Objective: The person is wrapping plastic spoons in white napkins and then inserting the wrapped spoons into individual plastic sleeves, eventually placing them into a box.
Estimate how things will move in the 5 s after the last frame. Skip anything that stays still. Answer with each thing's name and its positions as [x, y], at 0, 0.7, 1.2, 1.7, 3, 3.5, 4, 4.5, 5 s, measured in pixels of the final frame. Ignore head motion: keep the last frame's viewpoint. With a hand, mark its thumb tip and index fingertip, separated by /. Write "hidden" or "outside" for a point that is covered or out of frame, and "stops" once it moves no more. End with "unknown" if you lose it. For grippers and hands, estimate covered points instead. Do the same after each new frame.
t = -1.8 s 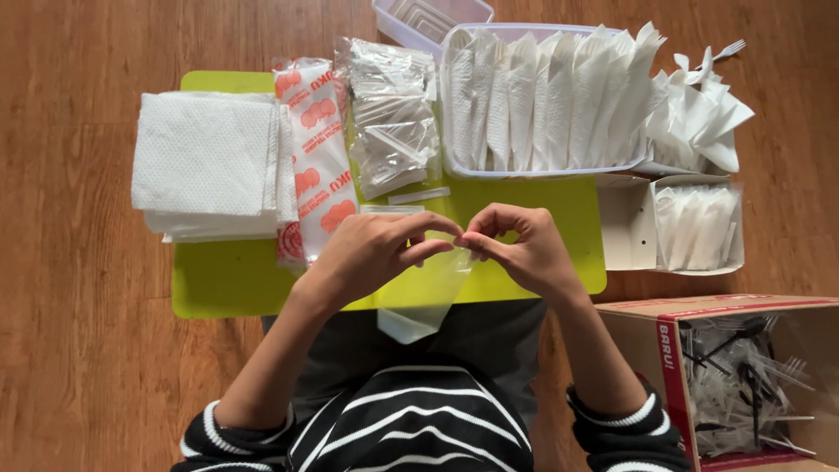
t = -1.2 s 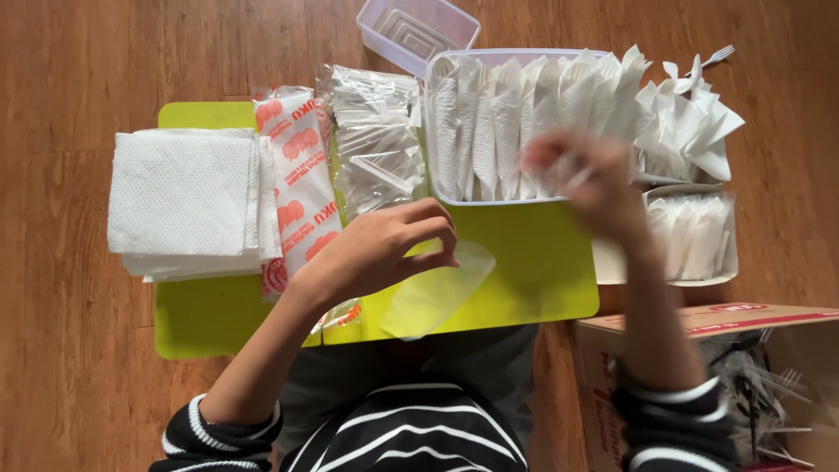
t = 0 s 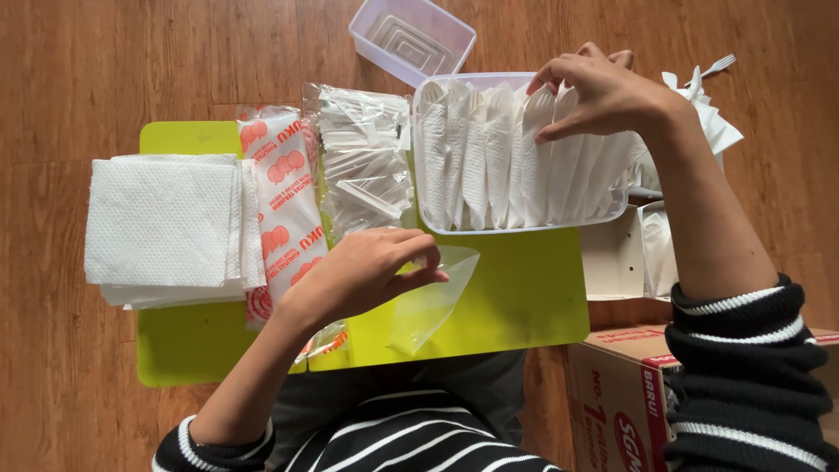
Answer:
clear plastic sleeve: [430, 299] [432, 299] [437, 295] [495, 247] [401, 262] [402, 267] [395, 300] [397, 277] [391, 281]
napkin-wrapped plastic cutlery: [530, 157] [532, 158] [537, 159] [559, 168] [612, 124] [571, 142] [486, 140] [477, 133] [428, 158]
left hand: [444, 277]/[422, 269] [446, 276]/[423, 268] [448, 267]/[437, 260] [492, 247]/[502, 199] [396, 243]/[388, 247] [393, 271]/[379, 267] [387, 286]/[395, 285] [384, 272]/[345, 177] [395, 226]/[403, 218]
right hand: [541, 140]/[533, 100] [537, 146]/[531, 115] [547, 149]/[532, 108] [563, 178]/[594, 100] [655, 102]/[715, 46] [592, 124]/[651, 50] [478, 137]/[517, 48] [464, 133]/[507, 56] [420, 172]/[454, 118]

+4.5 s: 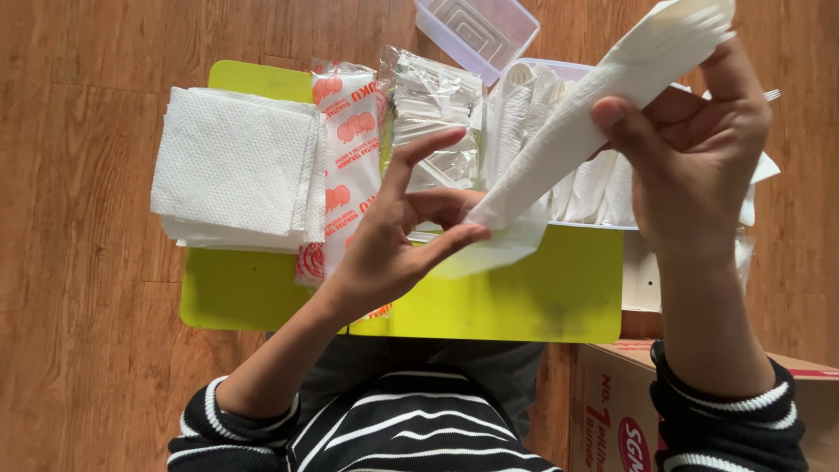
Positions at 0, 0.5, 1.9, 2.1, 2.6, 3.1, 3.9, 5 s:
clear plastic sleeve: [496, 243] [469, 250] [453, 228] [451, 221] [446, 228] [361, 189] [409, 250] [408, 256]
napkin-wrapped plastic cutlery: [600, 111] [538, 131] [463, 202] [464, 192] [443, 211] [352, 186] [404, 241] [404, 254]
paper-wrapped toothpick: hidden hidden hidden hidden hidden [430, 237] [489, 183] [444, 212]
left hand: [484, 236]/[458, 136] [489, 194]/[486, 190] [467, 203]/[470, 158] [458, 205]/[470, 172] [447, 195]/[475, 181] [333, 170]/[378, 146] [409, 218]/[442, 212] [419, 227]/[451, 212]
right hand: [598, 108]/[653, 37] [534, 142]/[580, 93] [493, 173]/[512, 162] [498, 153]/[522, 147] [467, 185]/[479, 168] [441, 245]/[444, 241] [570, 156]/[536, 169] [499, 204]/[509, 196]

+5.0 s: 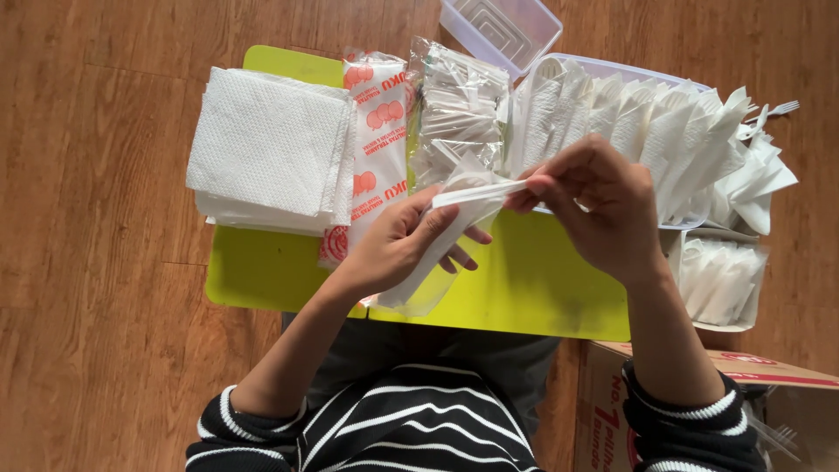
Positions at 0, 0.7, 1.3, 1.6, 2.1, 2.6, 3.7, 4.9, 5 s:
clear plastic sleeve: [439, 239] [445, 242] [446, 236] [450, 226] [440, 207] [446, 210] [489, 188] [648, 268] [737, 279]
napkin-wrapped plastic cutlery: [435, 236] [445, 233] [449, 225] [450, 218] [443, 199] [452, 200] [489, 183] [647, 260] [736, 273]
paper-wrapped toothpick: [482, 193] [551, 181] [515, 207] [488, 221] [463, 214] [450, 226] hidden hidden hidden
left hand: [454, 209]/[482, 198] [454, 217]/[481, 219] [460, 217]/[488, 218] [460, 207]/[490, 200] [451, 185]/[482, 179] [460, 180]/[493, 188] [468, 175]/[515, 143] [625, 297]/[628, 256] [653, 303]/[661, 241]
right hand: [535, 188]/[545, 181] [611, 155]/[608, 156] [561, 192]/[565, 175] [523, 193]/[528, 189] [512, 198]/[494, 190] [508, 217]/[498, 201] [532, 196]/[555, 180] [692, 253]/[698, 235] [772, 255]/[782, 245]

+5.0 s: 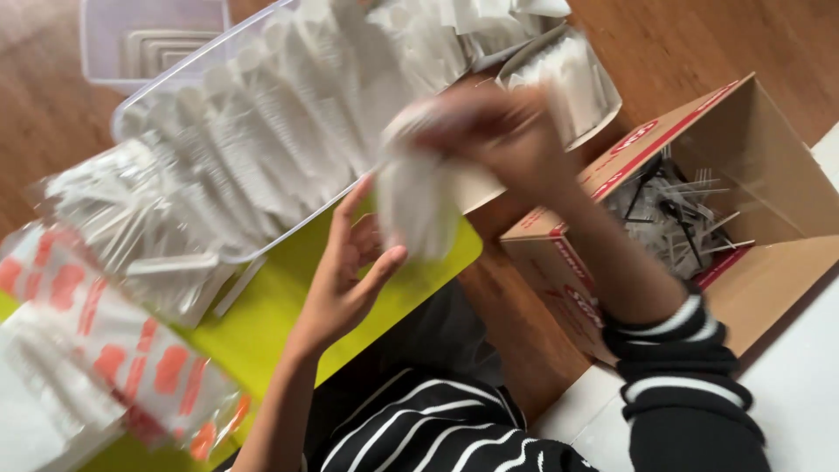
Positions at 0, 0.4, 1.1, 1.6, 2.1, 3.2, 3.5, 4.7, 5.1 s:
clear plastic sleeve: [417, 190] [476, 109] [448, 179] [430, 160] [437, 164] hidden hidden hidden hidden
napkin-wrapped plastic cutlery: [412, 186] [474, 107] [447, 179] [429, 158] [435, 162] hidden hidden hidden hidden
clear plastic sleeve: hidden hidden hidden hidden hidden hidden hidden [214, 416] [243, 414]
left hand: [400, 254]/[370, 184] [420, 223]/[410, 180] [408, 223]/[417, 199] [478, 168]/[474, 162] [458, 178]/[450, 169] [247, 405]/[211, 390] [218, 414]/[199, 423] [202, 416]/[203, 411] [105, 469]/[46, 400]
right hand: [423, 141]/[423, 124] [468, 72]/[466, 67] [428, 149]/[439, 148] [452, 179]/[458, 169] [457, 175]/[464, 159] [244, 408]/[238, 408] [237, 426]/[217, 429] [203, 423]/[193, 427] [195, 332]/[194, 321]

